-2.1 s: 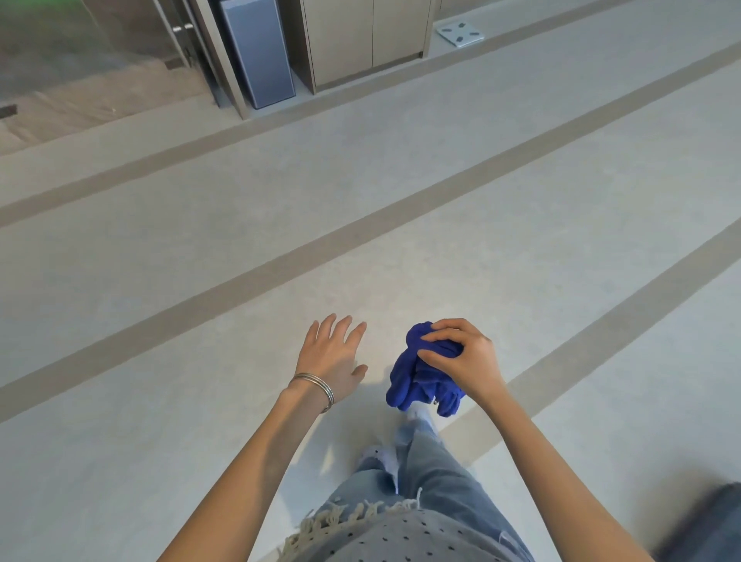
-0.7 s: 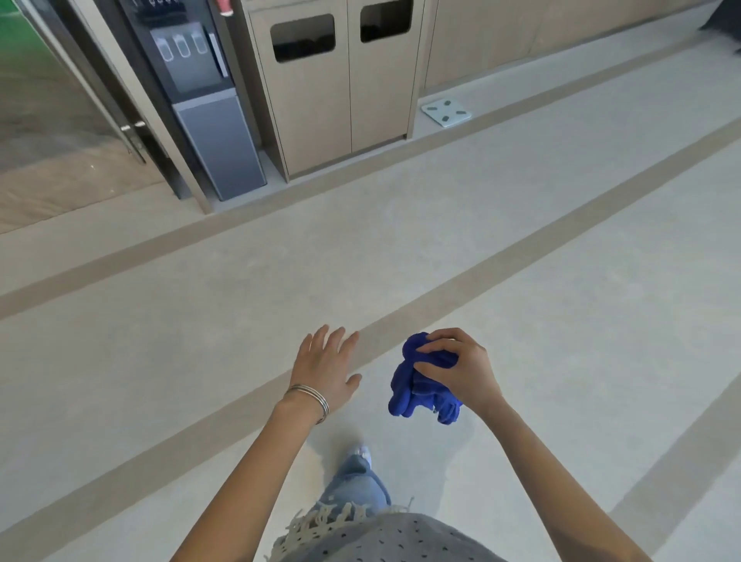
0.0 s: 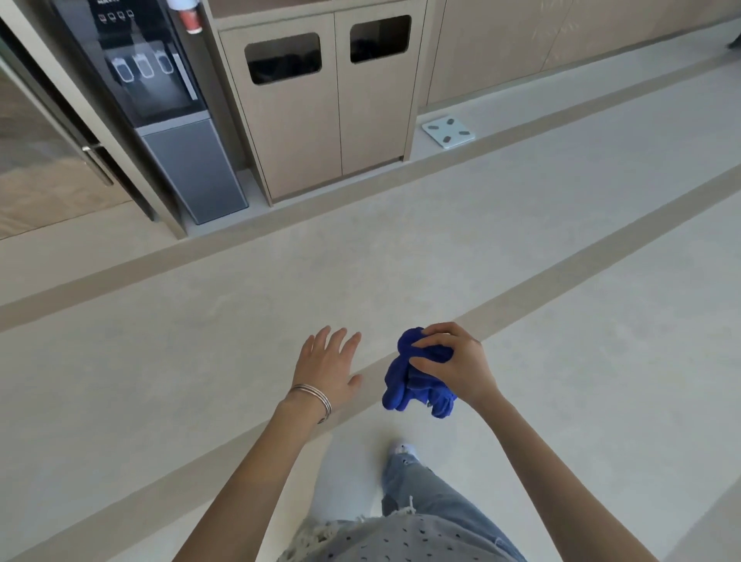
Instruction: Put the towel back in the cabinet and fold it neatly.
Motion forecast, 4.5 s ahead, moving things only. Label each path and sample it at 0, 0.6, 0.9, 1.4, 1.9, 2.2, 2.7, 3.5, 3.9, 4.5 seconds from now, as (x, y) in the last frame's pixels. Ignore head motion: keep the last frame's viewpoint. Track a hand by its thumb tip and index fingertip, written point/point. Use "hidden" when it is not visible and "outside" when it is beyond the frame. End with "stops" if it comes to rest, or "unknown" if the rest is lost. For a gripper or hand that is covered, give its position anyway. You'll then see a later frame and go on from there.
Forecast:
blue towel: (418, 373) (447, 260) (422, 192) (398, 135) (394, 74) (392, 65) (356, 25) outside outside outside
left hand: (361, 367)/(357, 325) (393, 267)/(384, 235) (378, 203)/(370, 175) (361, 147)/(356, 125) (366, 89)/(360, 72) (368, 80)/(362, 64) (333, 35)/(329, 20) (303, 7)/outside outside outside
right hand: (414, 362)/(413, 349) (442, 250)/(441, 238) (419, 186)/(418, 174) (395, 130)/(393, 120) (391, 72)/(389, 62) (388, 60)/(386, 54) (354, 21)/(352, 15) outside outside outside

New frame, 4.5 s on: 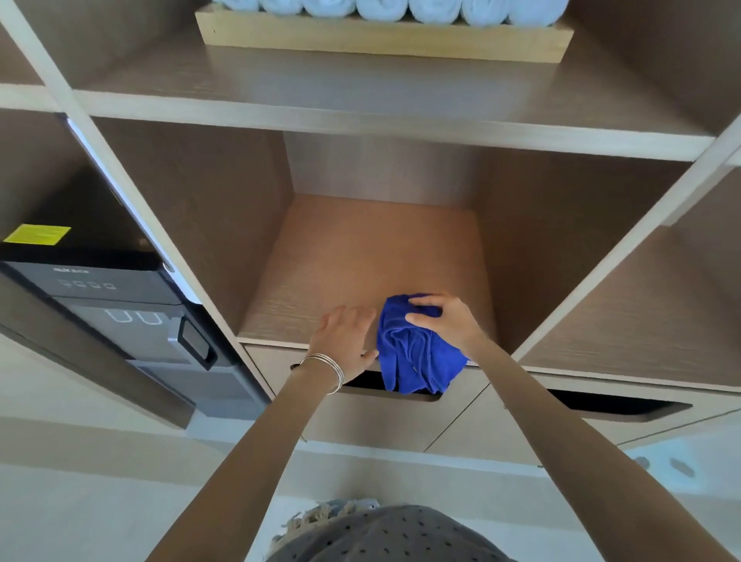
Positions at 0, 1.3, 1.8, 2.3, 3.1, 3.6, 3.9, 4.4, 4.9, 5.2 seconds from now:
blue towel: (417, 345) (374, 332) (373, 330) (368, 329) (362, 304) (364, 299) (363, 297) (363, 303) stops
left hand: (376, 346)/(372, 306) (329, 311)/(358, 293) (347, 368)/(365, 346) (350, 328)/(359, 325) (343, 298)/(362, 288) (332, 368)/(358, 343) (344, 342)/(353, 327) (323, 315)/(345, 303) (338, 320)/(342, 315) (317, 343)/(317, 339)
right hand: (406, 316)/(407, 301) (412, 308)/(391, 302) (413, 329)/(393, 325) (408, 325)/(403, 322) (400, 306)/(389, 300) (396, 352)/(386, 340) (403, 348)/(393, 331) (404, 350)/(386, 342) (389, 351)/(389, 349) (402, 362)/(396, 360)

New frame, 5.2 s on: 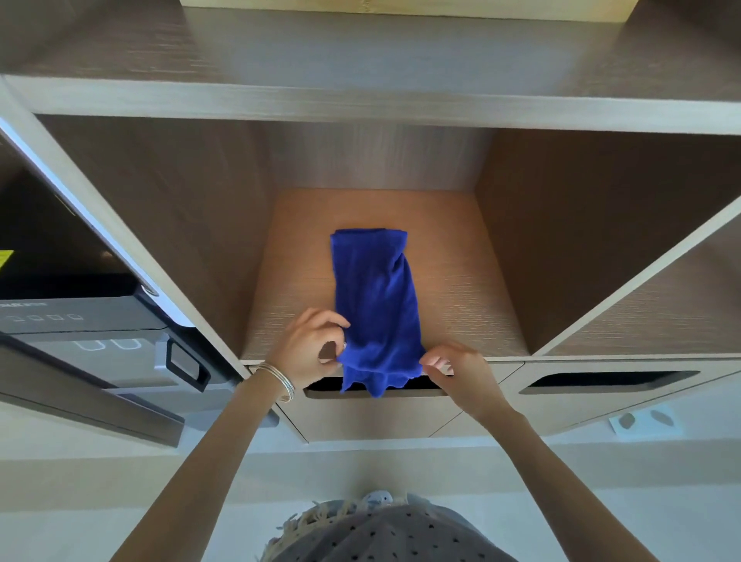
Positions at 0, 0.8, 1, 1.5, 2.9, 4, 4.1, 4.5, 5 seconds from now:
blue towel: (377, 309) (380, 321) (378, 314) (379, 318) (387, 324) (381, 316) (382, 315) (380, 318) (370, 315)
left hand: (333, 359)/(334, 356) (355, 386)/(351, 392) (343, 386)/(333, 374) (373, 435)/(375, 374) (347, 273)/(351, 268) (352, 337)/(339, 339) (373, 354)/(350, 346) (344, 347)/(345, 348) (346, 348)/(324, 342)
right hand: (429, 369)/(422, 368) (452, 382)/(431, 377) (433, 386)/(427, 380) (413, 374)/(429, 377) (449, 296)/(434, 282) (387, 275)/(386, 263) (403, 280)/(394, 276) (358, 306)/(356, 301) (395, 300)/(402, 288)

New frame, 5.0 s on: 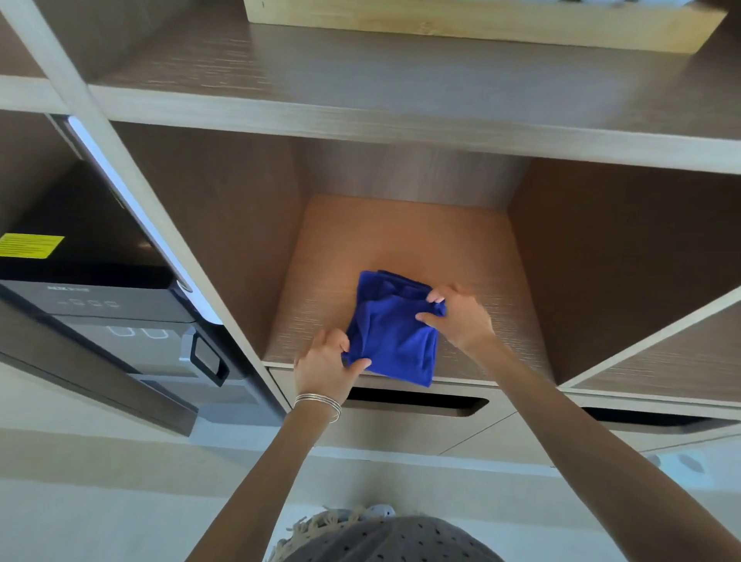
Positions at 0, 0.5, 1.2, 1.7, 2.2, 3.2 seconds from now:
blue towel: (394, 328) (395, 320) (395, 321) (390, 314) (401, 315) (451, 281)
left hand: (367, 360)/(345, 351) (338, 324)/(344, 319) (360, 300)/(372, 283) (348, 328)/(344, 323) (337, 339)/(350, 331) (435, 308)/(446, 285)
right hand: (420, 316)/(428, 303) (439, 310)/(442, 304) (397, 292)/(400, 287) (404, 330)/(403, 322) (429, 359)/(422, 349) (461, 343)/(455, 319)

